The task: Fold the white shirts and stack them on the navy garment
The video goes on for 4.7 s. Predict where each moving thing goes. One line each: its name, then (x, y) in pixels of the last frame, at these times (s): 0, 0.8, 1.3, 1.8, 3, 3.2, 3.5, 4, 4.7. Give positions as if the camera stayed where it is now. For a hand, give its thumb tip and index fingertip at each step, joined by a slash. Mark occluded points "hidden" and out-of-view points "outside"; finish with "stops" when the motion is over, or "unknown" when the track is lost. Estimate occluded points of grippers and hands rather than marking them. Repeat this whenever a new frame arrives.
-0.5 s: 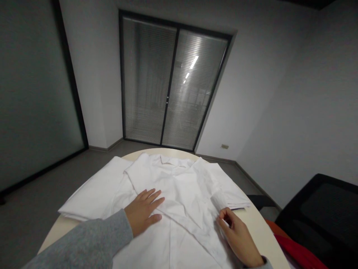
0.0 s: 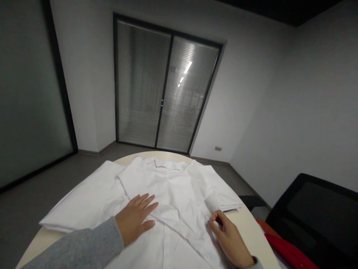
white button-up shirt: (166, 210) (166, 210) (166, 210) (166, 210) (166, 210) (166, 210) (167, 203) (166, 206) (166, 206)
right hand: (211, 222)/(213, 224) (211, 223)/(210, 221) (210, 224)/(210, 222) (209, 226)/(208, 222) (209, 225)/(208, 222) (209, 227)/(208, 222) (215, 219)/(214, 222) (214, 229)/(211, 227) (211, 224)/(210, 228)

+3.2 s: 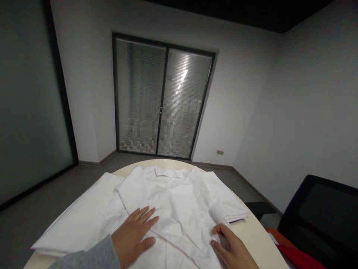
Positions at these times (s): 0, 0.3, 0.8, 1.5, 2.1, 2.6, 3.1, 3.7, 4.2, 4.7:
right hand: (215, 241)/(213, 235) (220, 232)/(219, 236) (220, 244)/(217, 241) (216, 238)/(215, 243) (217, 239)/(216, 243) (217, 240)/(215, 240) stops

